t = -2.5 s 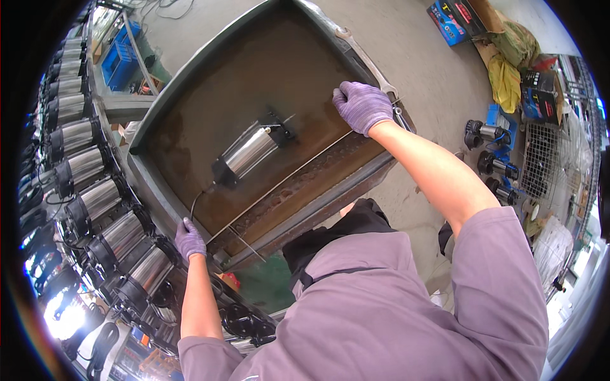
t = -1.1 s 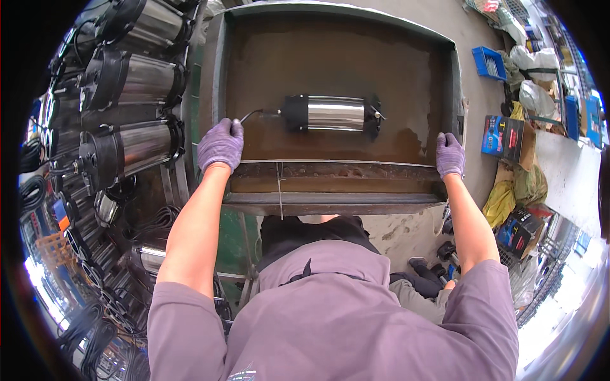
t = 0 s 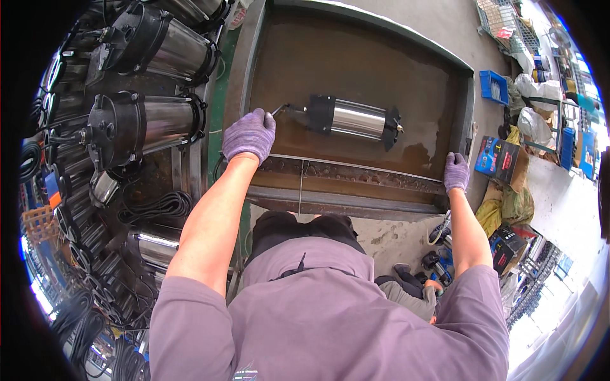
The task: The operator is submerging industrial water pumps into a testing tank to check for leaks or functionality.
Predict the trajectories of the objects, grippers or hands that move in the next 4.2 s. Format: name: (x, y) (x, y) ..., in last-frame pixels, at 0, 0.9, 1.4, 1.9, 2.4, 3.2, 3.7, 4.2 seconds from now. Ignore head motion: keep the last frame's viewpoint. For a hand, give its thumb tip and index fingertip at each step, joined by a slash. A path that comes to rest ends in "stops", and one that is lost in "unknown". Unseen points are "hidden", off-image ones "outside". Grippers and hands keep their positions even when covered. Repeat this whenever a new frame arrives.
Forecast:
steel submersible pump with black ends: (355, 120) (356, 119) (351, 128) (355, 128) (355, 122) (356, 120) (419, 132) (373, 197)
right hand: (451, 152)/(452, 158) (398, 131)/(406, 127) (393, 148)/(396, 150) (396, 149)/(395, 150) (402, 138)/(401, 138) (396, 117)/(401, 113) (474, 129)/(474, 112) (446, 191)/(440, 178)

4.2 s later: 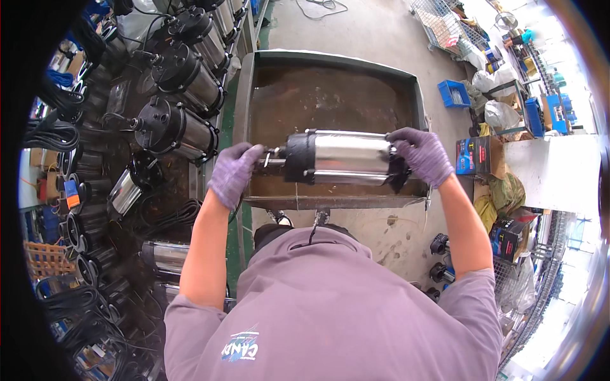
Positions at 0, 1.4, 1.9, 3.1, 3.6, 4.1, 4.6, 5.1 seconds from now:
steel submersible pump with black ends: (345, 158) (328, 164) (328, 189) stops
left hand: (259, 146)/(260, 160) (248, 147)/(251, 158) (249, 198)/(253, 211) (259, 203)/(256, 205) (257, 162)/(258, 175) (257, 164)/(259, 172) stops
right hand: (397, 143)/(391, 139) (359, 124)/(368, 129) (366, 199)/(367, 194) (368, 191)/(371, 193) stops

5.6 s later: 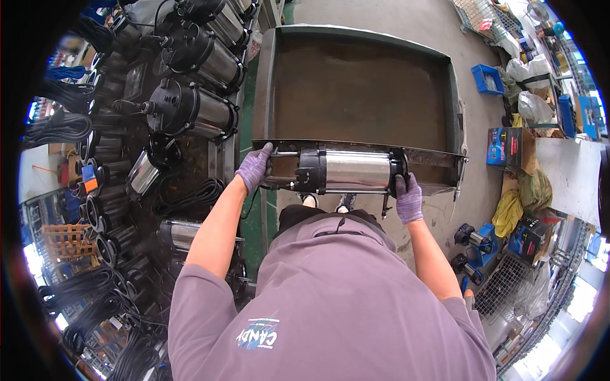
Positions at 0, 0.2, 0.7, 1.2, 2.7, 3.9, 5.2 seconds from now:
metal clamp screw: (281, 153) (282, 153) (282, 154) (260, 154) stops
left hand: (271, 146)/(274, 158) (271, 148)/(274, 159) (267, 142)/(265, 160) (281, 181)/(275, 184) (284, 166)/(282, 174) stops
right hand: (397, 175)/(397, 179) (397, 176)/(397, 179) (396, 176)/(398, 178) (397, 175)/(398, 178) (401, 191)/(396, 179) (409, 188)/(413, 185) (405, 192)/(406, 183)

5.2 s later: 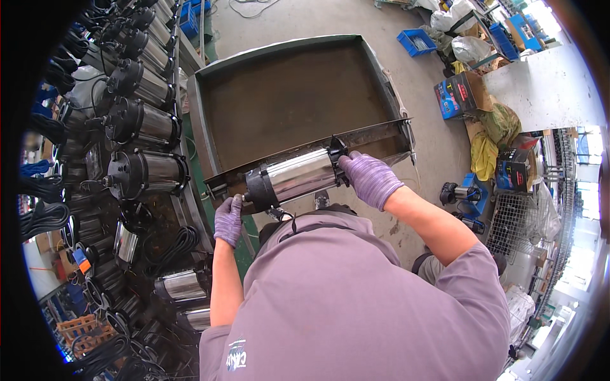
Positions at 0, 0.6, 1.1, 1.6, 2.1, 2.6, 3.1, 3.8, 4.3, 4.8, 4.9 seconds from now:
steel submersible pump with black ends: (297, 177) (297, 176) (294, 178) (293, 179) (306, 172) (311, 167) (309, 167) (225, 244) (155, 267) (142, 279) (145, 272)
coiled black power cable: (174, 251) (174, 251) (174, 251) (174, 251) (179, 247) (175, 250) (134, 297) hidden hidden (108, 370) (114, 368)
left hand: (239, 195)/(241, 203) (239, 195)/(241, 205) (232, 197)/(238, 205) (235, 201)/(237, 208) (166, 237)/(166, 246) (182, 234)/(186, 250) (135, 301)/(135, 290) unknown
right hand: (352, 174)/(349, 166) (351, 173)/(349, 166) (413, 152)/(415, 153) (376, 149)/(380, 143) (342, 156)/(345, 148) (345, 154)/(344, 140) (346, 155)/(343, 140) (308, 162)/(299, 157) (196, 212)/(206, 206) (189, 213)/(200, 213) (190, 216)/(200, 212)

